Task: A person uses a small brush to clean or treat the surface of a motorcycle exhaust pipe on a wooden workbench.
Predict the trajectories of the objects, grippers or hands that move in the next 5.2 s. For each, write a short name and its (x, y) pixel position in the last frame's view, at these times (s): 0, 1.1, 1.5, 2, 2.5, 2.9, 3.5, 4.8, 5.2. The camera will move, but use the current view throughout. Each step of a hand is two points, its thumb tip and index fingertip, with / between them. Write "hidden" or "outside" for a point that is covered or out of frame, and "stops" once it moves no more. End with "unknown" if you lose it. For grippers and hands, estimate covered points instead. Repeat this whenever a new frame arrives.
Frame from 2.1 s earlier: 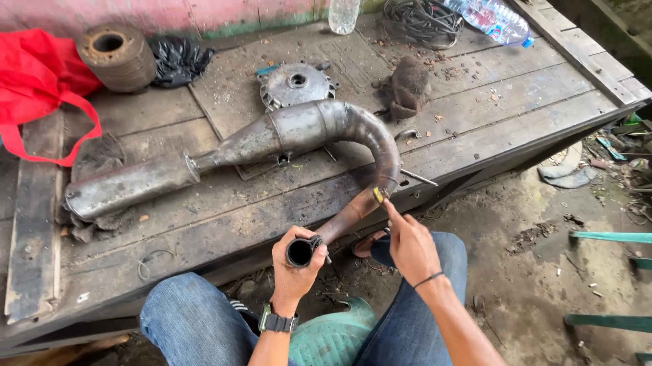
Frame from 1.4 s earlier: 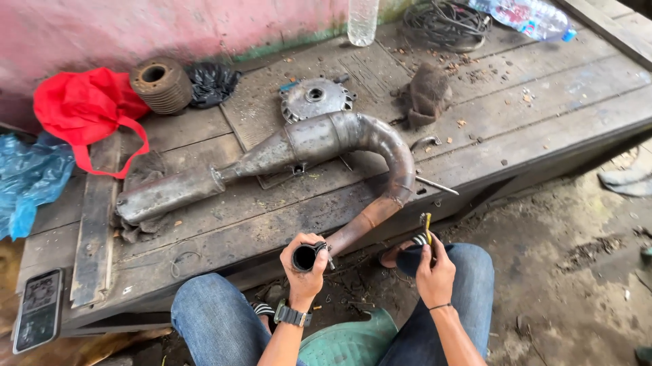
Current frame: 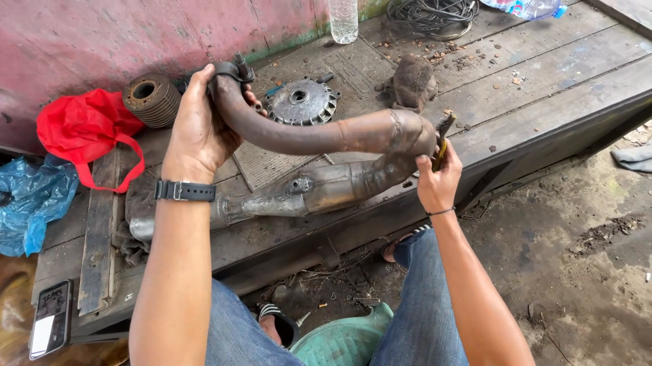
metal motorcycle exhaust pipe: (326, 187) (325, 166) (349, 162) (340, 138) (328, 139) (329, 132) (329, 127) stops
small yellow-handled brush: (442, 142) (422, 83) (449, 66) (404, 24) (383, 41) (367, 97) (311, 201) (302, 190) (291, 186)
left hand: (212, 64)/(247, 85) (154, 195)/(146, 198) (189, 212)/(179, 211) (221, 242)/(185, 229) (221, 245)/(169, 218) (256, 252)/(215, 235) (275, 272)/(244, 243) (259, 266)/(255, 266) (259, 267)/(255, 270)
right hand: (421, 157)/(430, 137) (405, 81)/(409, 107) (432, 63)/(450, 87) (389, 39)/(400, 48) (373, 55)/(381, 63) (368, 122)/(361, 116) (324, 227)/(317, 205) (317, 205)/(318, 195) (314, 195)/(311, 184)

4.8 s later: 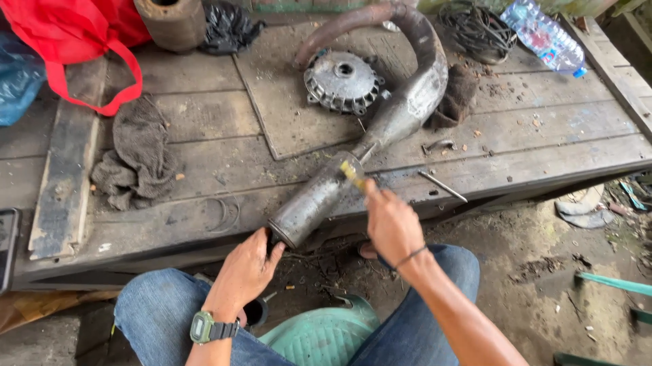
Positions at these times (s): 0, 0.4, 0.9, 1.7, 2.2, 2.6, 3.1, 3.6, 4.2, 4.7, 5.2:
small yellow-handled brush: (354, 177) (345, 170) (333, 168) (341, 155) (319, 187) (341, 207) (346, 206) (333, 219) (358, 188) (359, 177) (368, 173)
left hand: (283, 245)/(270, 242) (283, 246)/(271, 247) (284, 247)/(269, 252) (284, 246)/(270, 252) (284, 247)/(269, 253) (285, 248)/(272, 247) (285, 246)/(273, 243) (285, 247)/(277, 238) (295, 255)/(277, 238) (294, 246)/(275, 241) (294, 247)/(275, 240)
right hand: (370, 197)/(368, 186) (372, 186)/(366, 173) (358, 178)/(371, 189) (373, 164)/(357, 154) (362, 206)/(340, 193) (362, 229)/(351, 212) (358, 225)/(359, 210) (349, 240)/(341, 237) (364, 211)/(369, 192) (372, 196)/(367, 193) (381, 189)/(379, 191)

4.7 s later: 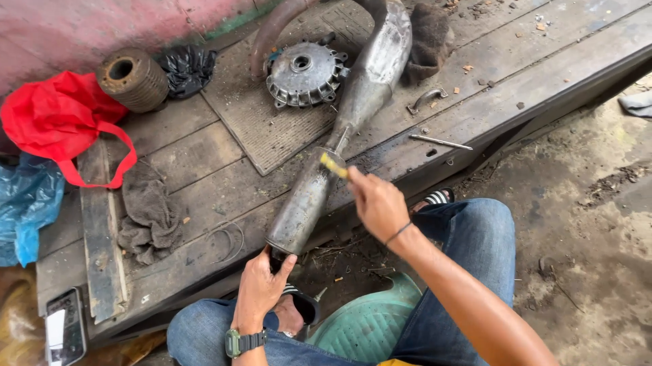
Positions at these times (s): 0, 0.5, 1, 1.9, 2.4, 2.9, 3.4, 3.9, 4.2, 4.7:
small yellow-handled brush: (336, 168) (343, 161) (336, 160) (344, 163) (339, 153) (347, 167) (347, 163) (354, 167) (352, 170) (347, 190)
left hand: (294, 255)/(283, 253) (295, 255)/(283, 252) (295, 256)/(281, 250) (294, 253)/(278, 261) (295, 254)/(265, 277) (293, 253)/(279, 262) (295, 252)/(280, 261) stops
right hand: (354, 183)/(350, 180) (359, 173)/(362, 175) (355, 171)/(358, 167) (362, 176)/(360, 162) (355, 164)/(354, 151) (364, 180)/(362, 167) (366, 176)/(363, 169) (368, 183)/(365, 168) (361, 190)/(360, 171) (343, 206)/(349, 189)

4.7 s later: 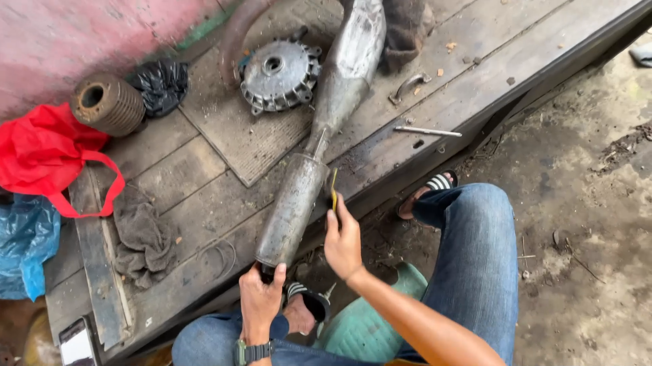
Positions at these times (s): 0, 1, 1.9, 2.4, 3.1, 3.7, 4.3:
metal motorcycle exhaust pipe: (340, 91) (337, 91) (336, 93) (335, 95) (330, 92) stops
small yellow-handled brush: (334, 193) (319, 202) (329, 201) (322, 215) (292, 217) (292, 196) (293, 172)
right hand: (331, 211)/(336, 191) (342, 222)/(331, 200) (344, 221)/(336, 199) (345, 235)/(331, 213) (336, 233)/(317, 215) (337, 216)/(314, 198) (308, 179)/(324, 182)

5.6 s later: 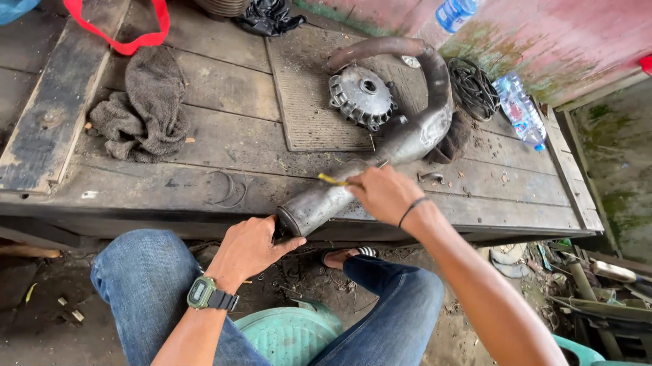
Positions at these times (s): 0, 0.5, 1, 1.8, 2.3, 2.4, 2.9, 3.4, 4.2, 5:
small yellow-handled brush: (334, 181) (329, 177) (334, 177) (328, 202) (334, 207) (305, 242) (333, 224) (347, 214) (338, 227) (382, 170)
left hand: (300, 235)/(275, 225) (300, 237)/(274, 240) (301, 238)/(274, 243) (300, 237)/(275, 234) (300, 246)/(271, 234) (298, 246)/(273, 234) (296, 244)/(276, 231) (308, 238)/(276, 229) (306, 239)/(272, 235) (305, 232)/(272, 237)
right hand: (353, 192)/(356, 196) (346, 182)/(350, 186) (366, 192)/(367, 199) (344, 230)/(349, 224) (349, 223)/(340, 212) (321, 260)/(317, 239) (335, 242)/(335, 229) (349, 230)/(344, 221) (337, 243)/(342, 229) (388, 191)/(388, 180)

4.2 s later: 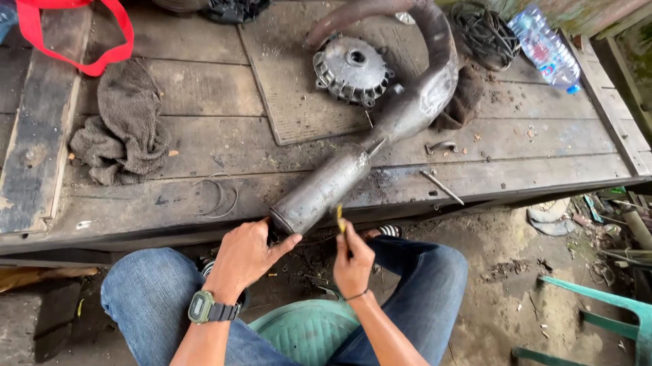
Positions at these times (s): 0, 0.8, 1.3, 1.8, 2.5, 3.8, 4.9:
small yellow-handled brush: (340, 219) (377, 153) (367, 149) (358, 147) (359, 142) (364, 145) (362, 149)
left hand: (300, 239)/(269, 236) (298, 233)/(269, 239) (300, 233)/(269, 242) (301, 233)/(267, 245) (297, 231)/(265, 248) stops
right hand: (340, 235)/(344, 220) (386, 176)/(386, 164) (381, 170)/(379, 161) (374, 160)/(375, 157) (373, 153)/(378, 153) (384, 159)/(381, 157) (380, 163)/(374, 155)

